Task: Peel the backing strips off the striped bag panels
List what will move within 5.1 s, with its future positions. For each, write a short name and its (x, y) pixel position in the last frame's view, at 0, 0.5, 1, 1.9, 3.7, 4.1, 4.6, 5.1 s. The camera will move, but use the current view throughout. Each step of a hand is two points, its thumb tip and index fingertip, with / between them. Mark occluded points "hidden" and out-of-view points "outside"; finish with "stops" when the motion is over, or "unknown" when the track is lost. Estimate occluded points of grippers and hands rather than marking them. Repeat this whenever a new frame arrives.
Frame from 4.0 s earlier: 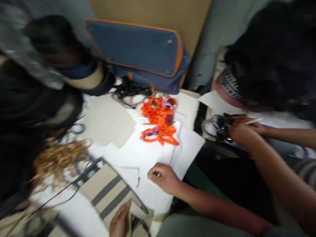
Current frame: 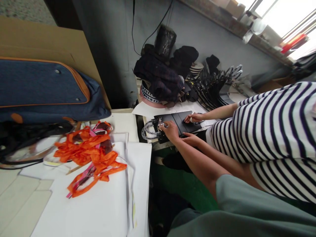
right hand: (162, 126)/(163, 124) (163, 125)/(162, 126) outside unknown

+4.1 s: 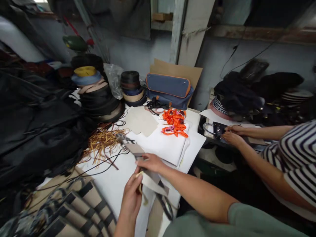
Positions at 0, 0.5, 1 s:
cream tape backing strip: (151, 184) (173, 226) outside
left hand: (142, 174)/(143, 172) (149, 235)/(153, 228) outside

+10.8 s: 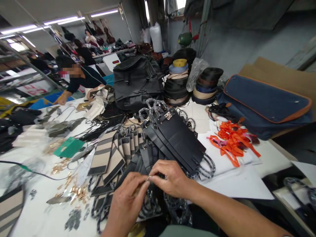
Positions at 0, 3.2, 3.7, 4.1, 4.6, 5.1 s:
cream tape backing strip: (149, 179) (182, 170) (170, 192) (148, 205) (141, 201) (133, 191)
stack of striped bag panels with handles: (170, 148) (166, 149) (160, 159) stops
left hand: (148, 185)/(150, 180) (168, 140)/(168, 140) (166, 151)/(165, 156) (150, 165)/(151, 160) (135, 166)/(137, 168) (133, 161)/(134, 164)

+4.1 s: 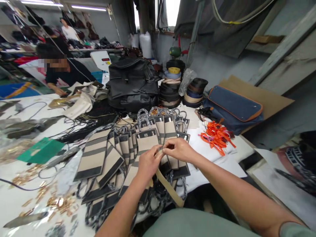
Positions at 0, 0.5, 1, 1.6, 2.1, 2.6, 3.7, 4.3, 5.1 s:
cream tape backing strip: (167, 186) (158, 185) (144, 182) (145, 183) (143, 182) (138, 180) (131, 182) (133, 182) (139, 188)
left hand: (163, 153)/(162, 149) (148, 155)/(149, 158) (140, 154)/(141, 157) (142, 159)/(142, 158) (140, 155)/(139, 158) (133, 155)/(133, 158) (123, 152)/(129, 156) (128, 156)/(130, 158) (134, 164)/(136, 165)
right hand: (166, 150)/(165, 152) (152, 151)/(152, 154) (144, 134)/(145, 135) (148, 134)/(150, 133) (139, 153)/(140, 153) (135, 146)/(137, 147) (123, 154)/(126, 154) (129, 154)/(128, 155) (131, 141)/(132, 138)

